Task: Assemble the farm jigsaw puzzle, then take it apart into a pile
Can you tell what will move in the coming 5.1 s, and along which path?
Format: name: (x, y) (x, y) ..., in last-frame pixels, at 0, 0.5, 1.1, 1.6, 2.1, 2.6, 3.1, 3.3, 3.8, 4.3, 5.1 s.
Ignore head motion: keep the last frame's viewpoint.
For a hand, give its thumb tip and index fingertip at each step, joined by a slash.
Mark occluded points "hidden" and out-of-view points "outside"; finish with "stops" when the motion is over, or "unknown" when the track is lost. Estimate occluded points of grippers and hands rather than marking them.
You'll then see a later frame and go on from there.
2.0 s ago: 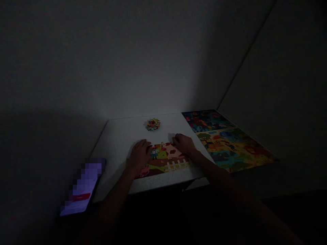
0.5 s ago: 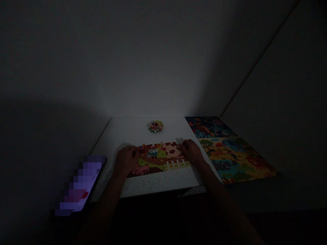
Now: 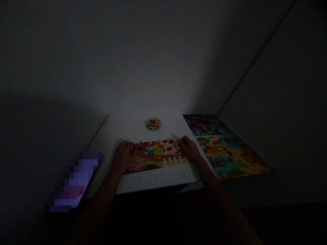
pink and brown puzzle piece: hidden (178, 142) (176, 141) (167, 129) (156, 121) (155, 122) hidden hidden hidden hidden hidden
yellow-green puzzle piece: hidden hidden hidden hidden hidden hidden (132, 151) (133, 150) (127, 152) (139, 136) (155, 120)
left hand: (136, 147)/(136, 148) (136, 149)/(138, 149) (136, 149)/(137, 149) (136, 148)/(136, 151) (135, 147)/(135, 151) (133, 145)/(135, 148) (132, 142)/(132, 146) (131, 142)/(131, 147) (126, 141)/(125, 150) (141, 119)/(137, 132) (157, 110)/(155, 115)
right hand: (178, 141)/(181, 144) (179, 140)/(183, 146) (172, 139)/(176, 144) (166, 122)/(167, 127) (156, 118)/(157, 118) (158, 120)/(157, 120) (168, 131)/(168, 135) (166, 135)/(168, 139) (162, 135)/(164, 139) (163, 134)/(165, 139) (160, 136)/(164, 142)

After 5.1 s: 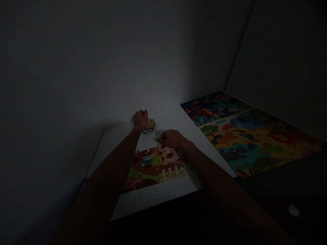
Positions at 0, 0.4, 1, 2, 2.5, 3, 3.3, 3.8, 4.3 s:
cow-spotted puzzle piece: hidden hidden (163, 149) (163, 149) (162, 146) (157, 134) (150, 125) (147, 125) (147, 125)
left hand: (146, 110)/(147, 116) (135, 146)/(138, 146) (140, 151)/(141, 153) stops
right hand: (155, 140)/(163, 144) (158, 143)/(165, 148) (163, 151)/(161, 148) (162, 150)/(161, 149) (158, 143)/(160, 144) (155, 129)/(159, 130) (149, 122)/(155, 121) (148, 121)/(153, 120) (154, 125)/(155, 123)

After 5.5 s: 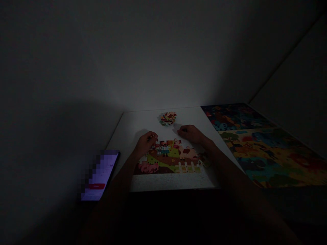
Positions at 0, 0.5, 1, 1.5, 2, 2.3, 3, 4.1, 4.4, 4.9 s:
red barn puzzle piece: (154, 143) (153, 135) (166, 113) (168, 114) (169, 115) (169, 115) (169, 115) hidden hidden hidden
pink and brown corner puzzle piece: (139, 169) (139, 169) (139, 169) hidden hidden hidden hidden (143, 160) (157, 120) (172, 114)
left hand: (158, 137)/(157, 139) (154, 131)/(152, 129) (167, 109)/(162, 109) (169, 112)/(165, 111) (148, 150)/(149, 145) (147, 168)/(146, 160) (145, 167)/(143, 168) (147, 148)/(141, 160) (160, 108)/(157, 120) (175, 106)/(169, 111)
right hand: (178, 131)/(180, 136) (178, 138)/(178, 140) (177, 148)/(174, 139) (179, 147)/(173, 139) (180, 145)/(175, 140) (177, 139)/(177, 139) (177, 132)/(178, 135) (178, 131)/(179, 135) (177, 131)/(178, 134) (176, 129)/(177, 133)

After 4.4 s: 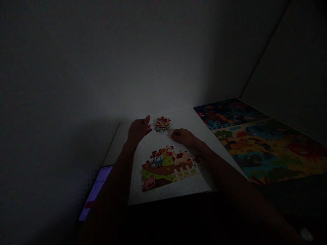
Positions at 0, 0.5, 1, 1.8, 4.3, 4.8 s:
pink and brown corner puzzle piece: (149, 129) (165, 120) (163, 120) hidden hidden hidden
left hand: (150, 116)/(150, 129) (167, 112)/(163, 117) (160, 143)/(160, 142) (154, 148)/(158, 149) (153, 166)/(149, 160) (149, 164)/(147, 162)
right hand: (171, 136)/(173, 139) (170, 135)/(172, 138) (178, 135)/(178, 139) (198, 161)/(202, 154) unknown

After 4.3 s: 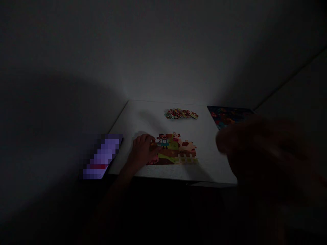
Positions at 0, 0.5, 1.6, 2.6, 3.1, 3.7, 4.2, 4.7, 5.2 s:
pig and grass puzzle section: (153, 158) (153, 158) (152, 155) (166, 125) (178, 107) (179, 111) (180, 112) hidden hidden
left hand: (158, 147)/(154, 141) (155, 145)/(153, 142) (153, 140)/(153, 139) (164, 117)/(166, 116) (175, 103)/(177, 100) (177, 107)/(175, 105) (164, 131)/(166, 129) (165, 133)/(167, 129) (164, 125)/(164, 129)

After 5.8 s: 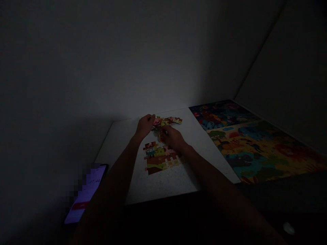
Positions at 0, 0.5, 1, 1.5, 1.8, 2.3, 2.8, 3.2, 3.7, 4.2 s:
orange and green puzzle piece: (162, 135) (165, 133) (167, 131) (169, 126) (164, 125) (164, 126) hidden hidden hidden hidden
farmer puzzle piece: (150, 147) (150, 147) (150, 147) hidden hidden hidden hidden hidden (146, 150) (140, 137)
left hand: (154, 116)/(152, 124) (157, 117)/(155, 121) (147, 128)/(146, 126) (157, 140)/(157, 141) (157, 140)/(157, 141) (156, 138)/(156, 142) (154, 139)/(153, 141) (153, 138)/(153, 142) (149, 136)/(148, 144) (139, 129)/(142, 131)
right hand: (162, 132)/(159, 132) (166, 128)/(164, 127) (168, 127)/(167, 124) (170, 122)/(173, 125) (165, 124)/(168, 121) (162, 131)/(163, 124) unknown

